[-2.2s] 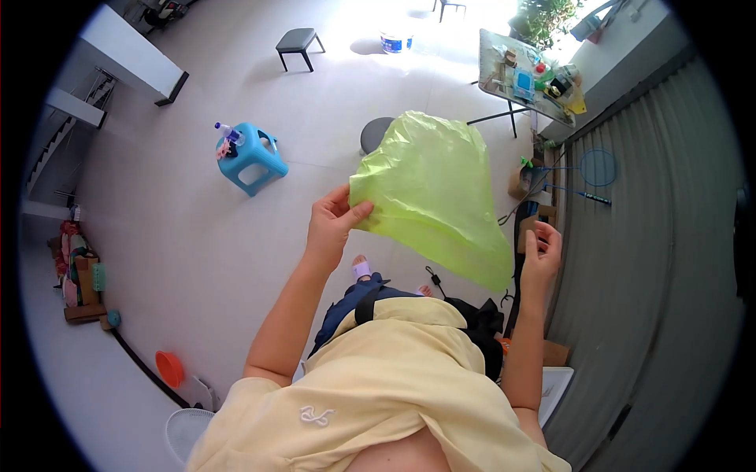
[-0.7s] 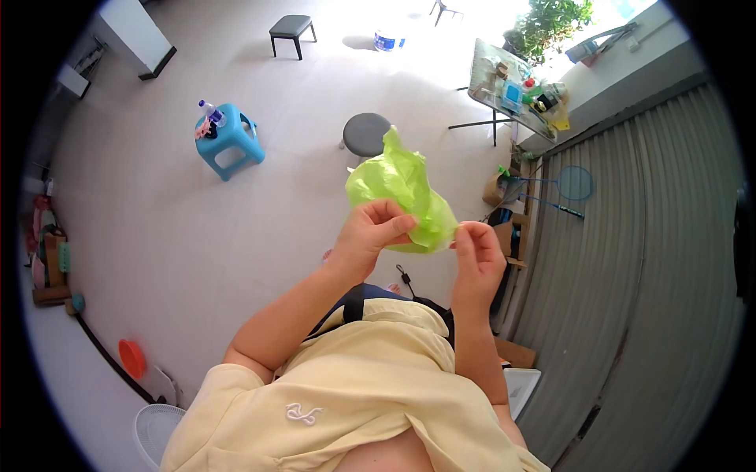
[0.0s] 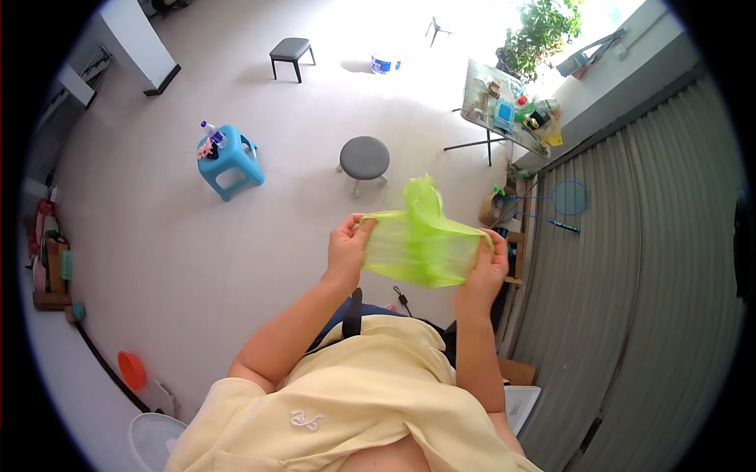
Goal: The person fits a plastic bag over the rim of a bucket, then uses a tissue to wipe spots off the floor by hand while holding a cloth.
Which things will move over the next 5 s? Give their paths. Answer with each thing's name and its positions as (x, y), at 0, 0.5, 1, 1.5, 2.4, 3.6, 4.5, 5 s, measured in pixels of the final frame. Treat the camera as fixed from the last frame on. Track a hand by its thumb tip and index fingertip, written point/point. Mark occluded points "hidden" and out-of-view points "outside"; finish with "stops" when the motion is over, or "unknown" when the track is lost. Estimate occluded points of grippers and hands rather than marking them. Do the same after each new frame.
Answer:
green plastic bag: (424, 240) (358, 213) (300, 187) (293, 152) (271, 53) outside outside (387, 1)
left hand: (375, 224)/(373, 218) (331, 213)/(320, 185) (234, 201)/(233, 196) (238, 174)/(235, 173) (227, 68)/(223, 70) outside outside outside
right hand: (484, 236)/(481, 233) (346, 249)/(339, 235) (407, 189)/(407, 180) (386, 176)/(378, 169) (327, 44)/(323, 40) outside (400, 5)/(403, 8) (394, 8)/(396, 15)

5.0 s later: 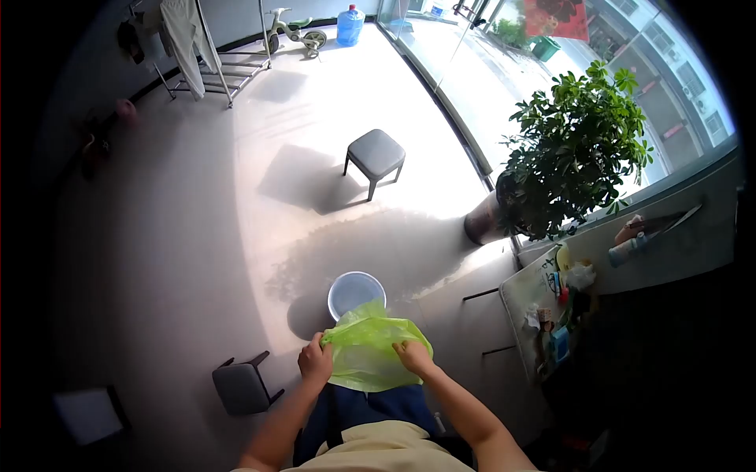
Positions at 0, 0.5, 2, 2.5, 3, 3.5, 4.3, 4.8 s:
green plastic bag: (372, 349) (360, 309) (353, 308) (354, 314) (361, 291) (360, 300) (349, 312) (353, 307)
left hand: (331, 344)/(326, 339) (359, 324)/(353, 316) (324, 322)/(326, 322) (326, 324)/(328, 330) (343, 305)/(340, 305) (349, 314)/(347, 314) (322, 313)/(321, 312) (343, 316)/(339, 313)
right hand: (392, 347)/(400, 350) (379, 310)/(381, 313) (371, 302)/(371, 299) (382, 310)/(389, 304) (381, 297)/(382, 294) (344, 316)/(339, 312) (353, 313)/(352, 309) (346, 304)/(352, 306)

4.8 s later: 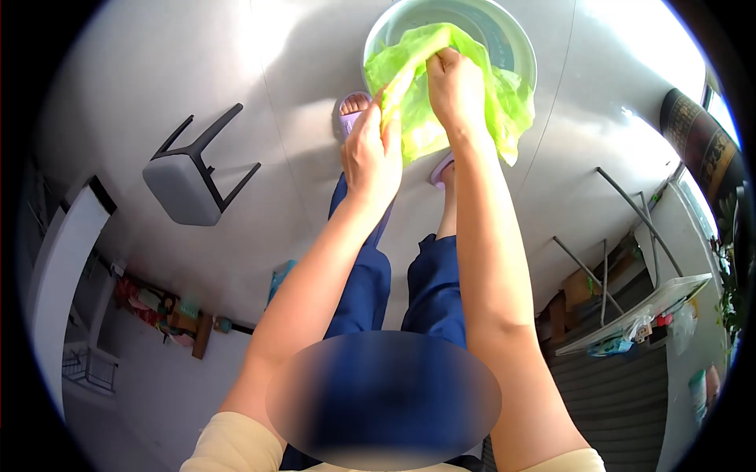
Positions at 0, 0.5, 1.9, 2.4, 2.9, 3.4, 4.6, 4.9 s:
green plastic bag: (439, 90) (445, 90) (448, 91) (448, 75) (455, 39) (457, 50) (456, 54) (454, 47)
left hand: (396, 115)/(388, 97) (362, 80)/(363, 75) (388, 60)/(390, 49) (375, 26)/(377, 39) outside/(373, 2) (366, 14)/(373, 14) outside/(392, 1) outside
right hand: (423, 69)/(436, 77) (544, 109)/(543, 100) (548, 108)/(537, 99) (548, 68)/(542, 69) (558, 27)/(548, 30) (555, 55)/(559, 43) (558, 37)/(550, 38) (548, 22)/(541, 24)

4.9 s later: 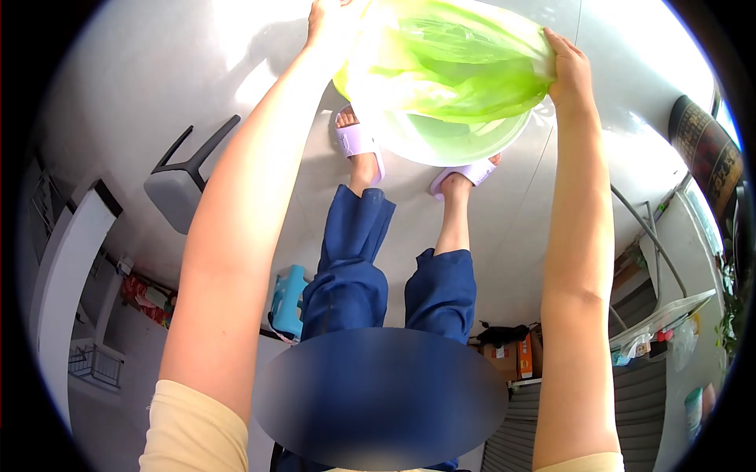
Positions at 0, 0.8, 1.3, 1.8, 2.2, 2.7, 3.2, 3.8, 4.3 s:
green plastic bag: (443, 61) (437, 78) (441, 86) (441, 93) (443, 92) (444, 91) (444, 91) (439, 89) (442, 83)
left hand: outside (343, 110)/(345, 104) (351, 128)/(362, 130) (400, 168)/(403, 163) (406, 163)/(410, 164) (378, 144)/(374, 142) (359, 124)/(360, 122) (398, 126)/(397, 108) (426, 143)/(412, 126)
right hand: (548, 29)/(540, 32) (532, 130)/(527, 128) (525, 137)/(515, 125) (499, 167)/(496, 152) (487, 161)/(493, 155) (502, 150)/(515, 140) (509, 150)/(518, 139) (475, 75)/(487, 66) (449, 145)/(452, 133)

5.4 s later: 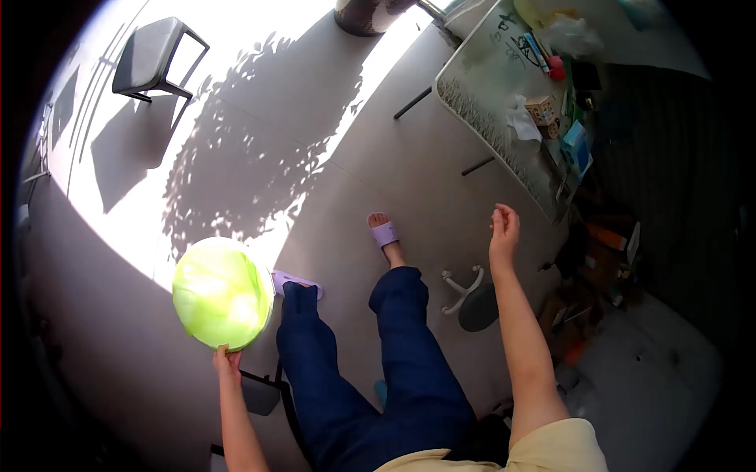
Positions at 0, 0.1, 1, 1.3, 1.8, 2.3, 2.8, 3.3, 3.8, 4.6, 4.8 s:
green plastic bag: (219, 294) (220, 314) (294, 369) (333, 427) outside outside outside outside outside outside outside
white and blue bucket: (224, 294) (225, 314) (317, 350) (338, 407) outside outside outside outside outside outside outside
white tissue: (521, 119) (521, 119) (495, 234) (500, 271) (438, 462) outside outside outside outside outside hidden
left hand: (225, 343)/(225, 338) (232, 364)/(232, 358) (329, 413)/(323, 402) (366, 444)/(361, 434) outside/(432, 469) (461, 466)/(461, 459) outside/(468, 471) outside outside outside outside
right hand: (495, 212)/(495, 208) (524, 166)/(529, 161) (498, 237)/(502, 233) (504, 267)/(502, 264) (427, 467)/(434, 461) outside outside outside outside outside outside

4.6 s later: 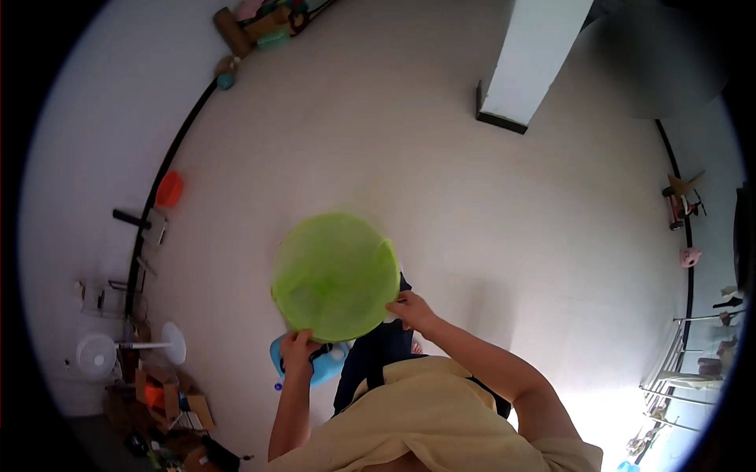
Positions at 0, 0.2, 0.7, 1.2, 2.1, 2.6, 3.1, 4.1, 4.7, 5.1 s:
green plastic bag: (335, 277) (352, 195) (443, 67) (425, 28) (443, 33) (463, 71) (469, 87) outside hidden hidden
white and blue bucket: (335, 278) (352, 197) (443, 69) (425, 30) (443, 34) (463, 71) (465, 86) outside hidden hidden
white tissue: (393, 316) hidden hidden hidden hidden hidden (455, 94) outside outside outside
left hand: (309, 330)/(313, 327) (323, 251)/(326, 254) (404, 93)/(405, 100) (404, 54)/(404, 60) (418, 27)/(417, 33) (408, 40)/(407, 42) (394, 45)/(395, 48) outside outside outside
right hand: (389, 304)/(397, 301) (398, 228)/(407, 232) (466, 105)/(468, 118) (452, 55)/(454, 65) (456, 45)/(455, 48) (456, 79)/(455, 82) (458, 91)/(456, 94) outside outside outside

